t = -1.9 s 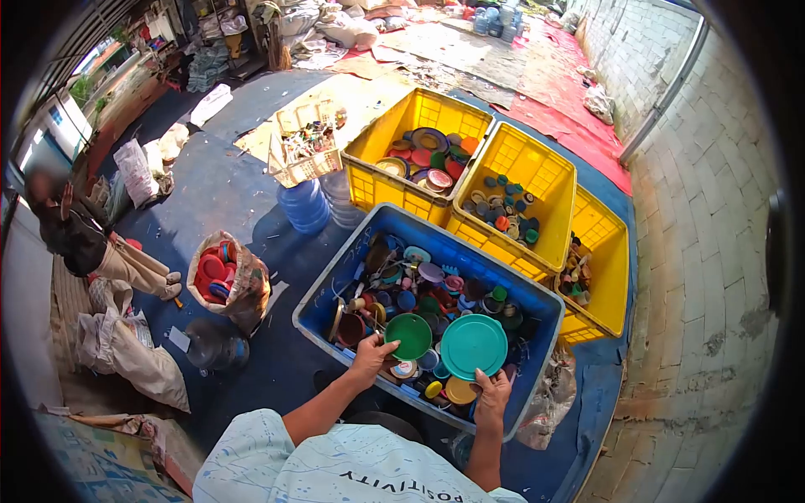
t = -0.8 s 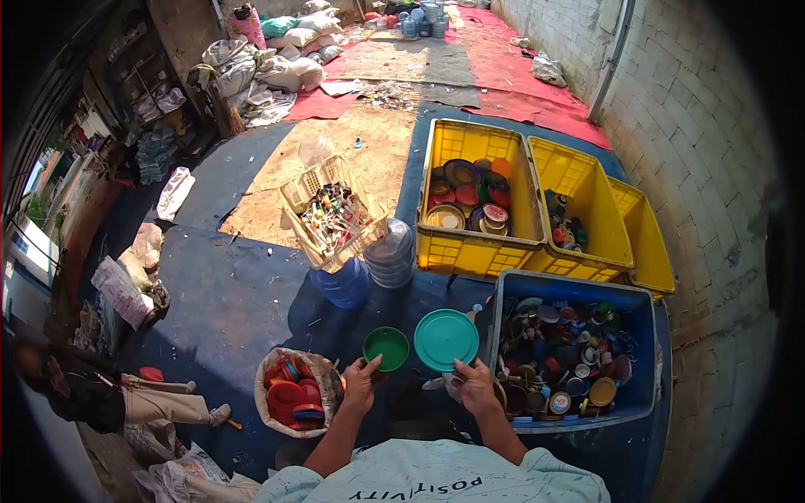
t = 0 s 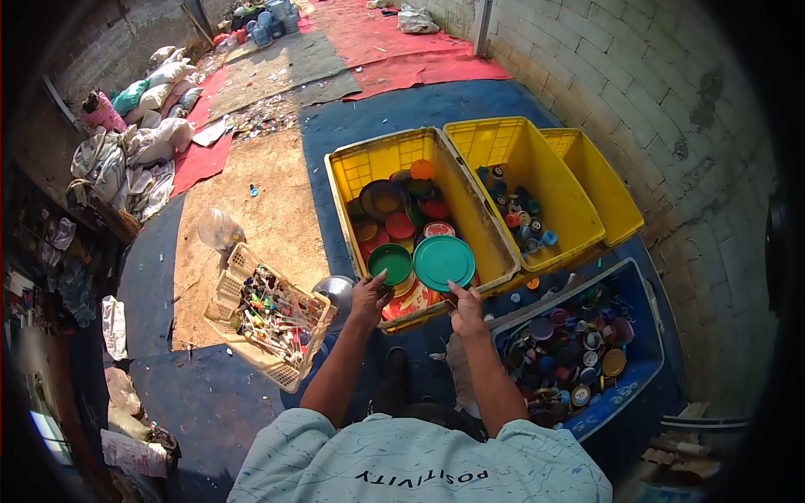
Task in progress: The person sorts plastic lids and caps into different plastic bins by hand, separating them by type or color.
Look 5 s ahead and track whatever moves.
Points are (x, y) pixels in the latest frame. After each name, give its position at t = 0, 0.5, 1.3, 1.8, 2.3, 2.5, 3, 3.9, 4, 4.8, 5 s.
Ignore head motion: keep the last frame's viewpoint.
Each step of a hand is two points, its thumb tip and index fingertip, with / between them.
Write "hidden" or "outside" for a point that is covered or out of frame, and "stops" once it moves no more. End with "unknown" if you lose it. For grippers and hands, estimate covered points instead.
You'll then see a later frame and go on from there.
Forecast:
large teal lid: (444, 263) (420, 222) stops
dark green lid: (390, 264) (394, 227) stops
left hand: (384, 272)/(382, 273) (386, 257)/(388, 260) (559, 417)/(555, 419) (588, 411)/(585, 413) (608, 377)/(603, 379) (604, 380)/(600, 381) (604, 373)/(599, 375) (613, 309)/(604, 311) (609, 310)/(602, 312) (613, 327)/(612, 330) (629, 338)/(629, 338)
right hand: (451, 282)/(457, 279) (444, 264)/(446, 263) (548, 475)/(548, 464) (594, 467)/(593, 460) (642, 380)/(638, 377) (619, 337)/(617, 334) (601, 312)/(597, 311) (645, 353)/(643, 352) (646, 351)/(644, 350) (641, 345)/(636, 344) (637, 342)/(634, 344)

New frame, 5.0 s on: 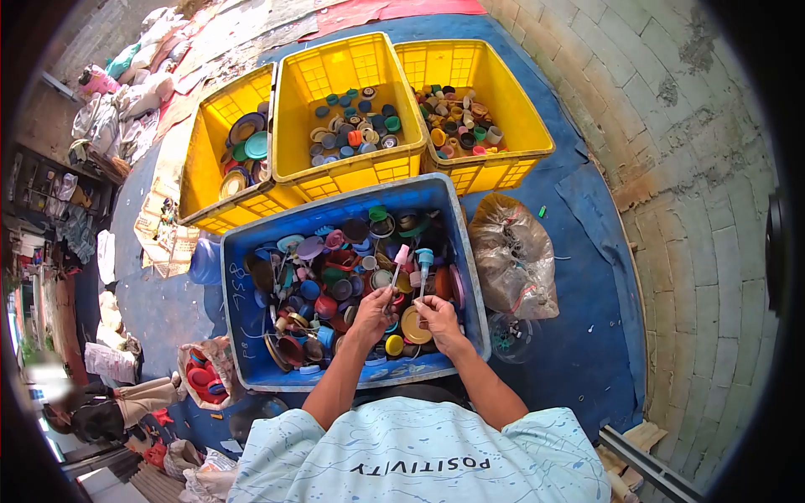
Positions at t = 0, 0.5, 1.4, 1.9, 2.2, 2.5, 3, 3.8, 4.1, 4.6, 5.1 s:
blue pump dispenser with tube: (424, 264) (382, 288) (200, 381) (167, 336) (151, 293) (143, 264) (134, 222) hidden hidden hidden hidden
pink pump dispenser with tube: (401, 258) (365, 298) (200, 397) (166, 353) (148, 310) (140, 281) (132, 236) hidden hidden hidden hidden
left hand: (390, 288)/(396, 290) (369, 333)/(377, 332) (216, 419)/(221, 416) (177, 370)/(181, 367) (156, 324)/(160, 323) (147, 290)/(150, 289) (137, 242)/(140, 242) (153, 251)/(156, 253) (167, 263)/(169, 266) (234, 355)/(236, 355) (333, 335)/(334, 327)
right hand: (416, 303)/(415, 304) (380, 323)/(377, 319) (212, 411)/(216, 411) (176, 365)/(179, 366) (155, 320)/(158, 321) (146, 287)/(149, 287) (135, 238)/(138, 240) (157, 254)/(166, 251) (170, 280)/(181, 276) (254, 416)/(269, 412) (340, 431)/(356, 426)

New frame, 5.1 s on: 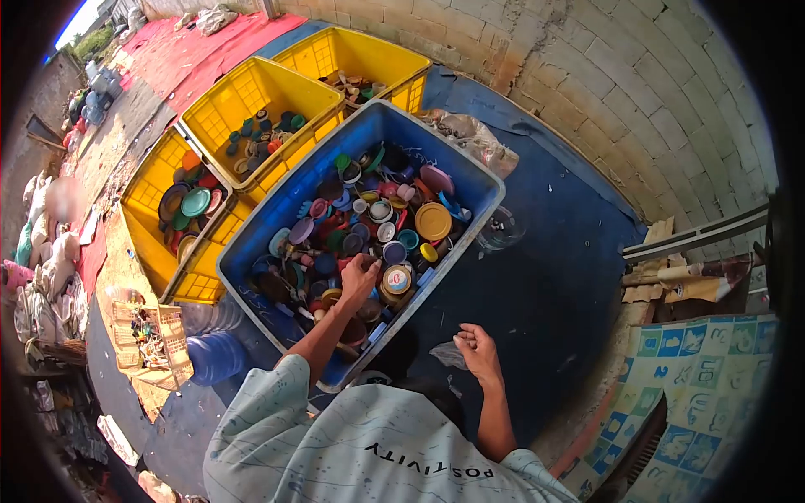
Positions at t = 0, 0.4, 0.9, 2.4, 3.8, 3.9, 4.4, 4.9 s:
navy cap with white logo: hidden hidden hidden (356, 238) (334, 231) (331, 228) (288, 159) hidden
navy cap with white logo: hidden hidden hidden (376, 218) (361, 205) (362, 200) (321, 133) hidden
left hand: (379, 262)/(372, 260) (394, 236)/(379, 230) (384, 227)/(379, 227) (350, 246)/(356, 235) (338, 239)/(339, 235) (335, 236)/(336, 232) (291, 163)/(291, 161) (268, 182)/(271, 186)
right hand: (457, 337)/(463, 324) (481, 255)/(482, 241) (446, 204)/(440, 194) (386, 200)/(384, 207) (372, 214)/(367, 207) (370, 207)/(366, 201) (331, 133)/(329, 130) (338, 107)/(337, 107)

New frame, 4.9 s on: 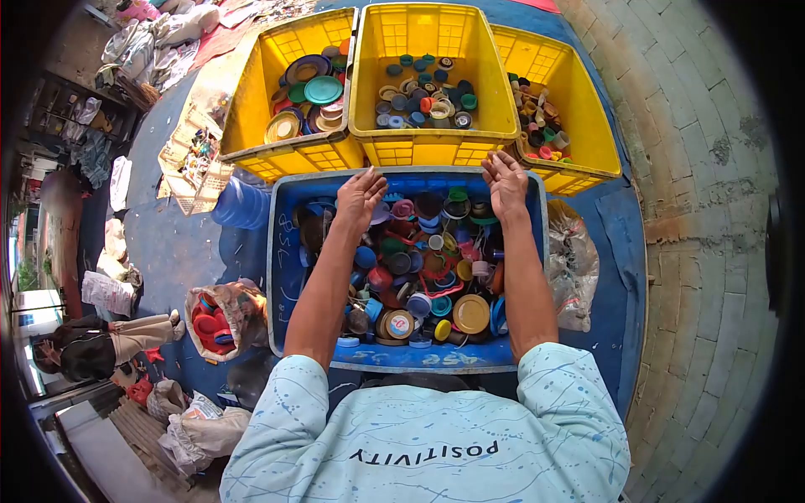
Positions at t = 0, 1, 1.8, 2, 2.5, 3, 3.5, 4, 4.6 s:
small red cap: hidden (377, 274) (416, 290) (419, 289) (421, 272) (452, 133) hidden hidden hidden
small light blue cap: hidden hidden hidden (357, 262) (377, 261) (403, 113) hidden hidden hidden
left hand: (369, 168)/(372, 170) (340, 292)/(342, 290) (359, 274)/(361, 265) (366, 264)/(363, 260) (374, 259)/(373, 255) (395, 112)/(401, 112) (372, 229)/(375, 230) (365, 291)/(363, 288) (370, 237)/(371, 242)
right hand: (496, 156)/(497, 151) (374, 284)/(383, 267) (420, 291)/(422, 287) (424, 289)/(424, 285) (429, 273)/(425, 269) (466, 134)/(455, 133) (485, 221)/(485, 216) (473, 309)/(482, 293) (480, 300)/(489, 289)

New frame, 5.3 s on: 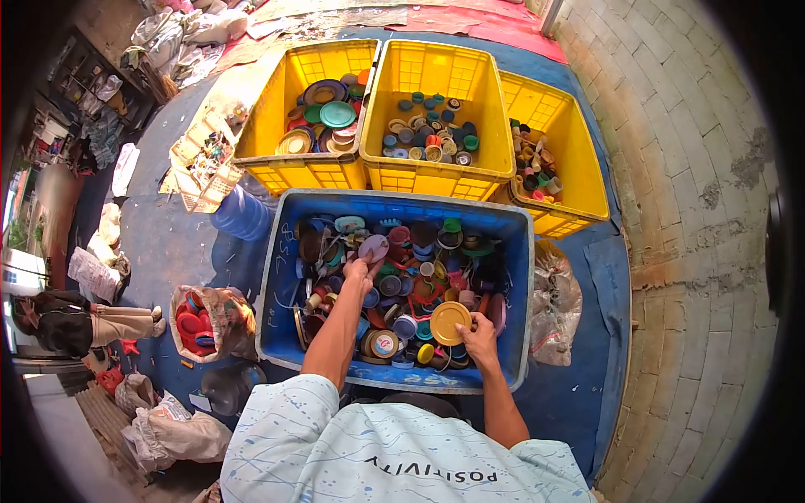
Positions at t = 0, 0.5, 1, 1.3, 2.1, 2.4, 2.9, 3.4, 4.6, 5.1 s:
mustard yellow lid: (450, 323) (430, 318) (335, 324) (284, 323) (282, 198) (304, 167) (320, 131) stops
lilac lid: (374, 249) (371, 297) (278, 337) (234, 333) (243, 196) (271, 158) (290, 134) stops
left hand: (370, 249)/(364, 248) (365, 310)/(367, 300) (252, 359)/(258, 345) (204, 353)/(210, 341) (204, 195)/(212, 191) (232, 150)/(239, 148) (262, 117)/(265, 126) (259, 144)/(261, 149) (383, 340)/(379, 323) (417, 330)/(406, 308)
right hand: (458, 325)/(465, 317) (440, 324)/(444, 321) (332, 341)/(336, 340) (266, 345)/(269, 344) (246, 199)/(252, 200) (268, 159)/(272, 161) (295, 126)/(298, 130) (261, 182)/(272, 183) (369, 434)/(378, 431) (465, 392)/(477, 384)

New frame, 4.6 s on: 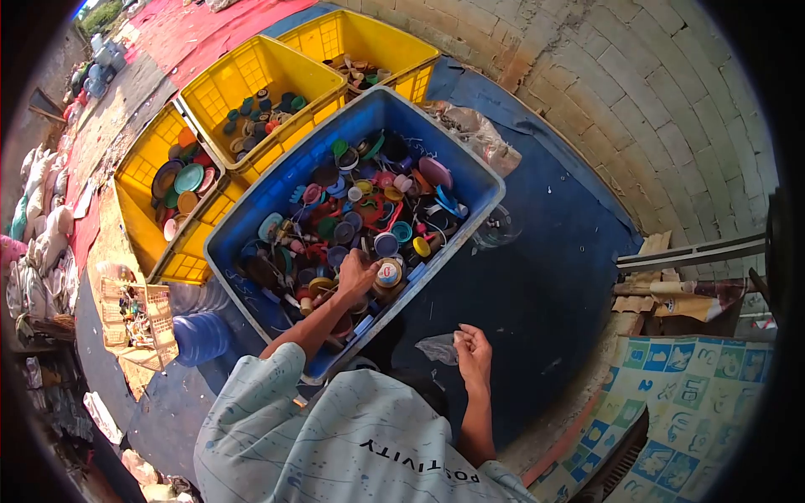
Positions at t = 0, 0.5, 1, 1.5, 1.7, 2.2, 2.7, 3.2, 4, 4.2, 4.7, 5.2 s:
red ring with handle: hidden (383, 220) (383, 220) (383, 220) (367, 214) (407, 188) (396, 198) (381, 198) (433, 92) (420, 81) (389, 77) (389, 77)
orange-red ring with handle: hidden hidden hidden (326, 205) (326, 205) (321, 212) (343, 228) (339, 237) (371, 109) (364, 98) stops
left hand: (380, 263)/(365, 257) (394, 232)/(369, 228) (372, 217)/(364, 220) (369, 248)/(363, 255) (351, 250)/(348, 255) (336, 211)/(330, 202) (341, 231)/(338, 220) (317, 247)/(317, 244) (387, 83)/(385, 86) (386, 71)/(384, 73) (395, 63)/(393, 71) (391, 152)/(392, 153)
right hand: (458, 335)/(461, 327) (473, 212)/(475, 201) (409, 186)/(404, 183) (393, 211)/(389, 210) (386, 207)/(380, 204) (421, 165)/(420, 163) (412, 178)/(411, 178) (399, 187)/(399, 188) (465, 74)/(465, 75) (454, 62)/(454, 64) (440, 69)/(439, 73) (457, 92)/(454, 91)

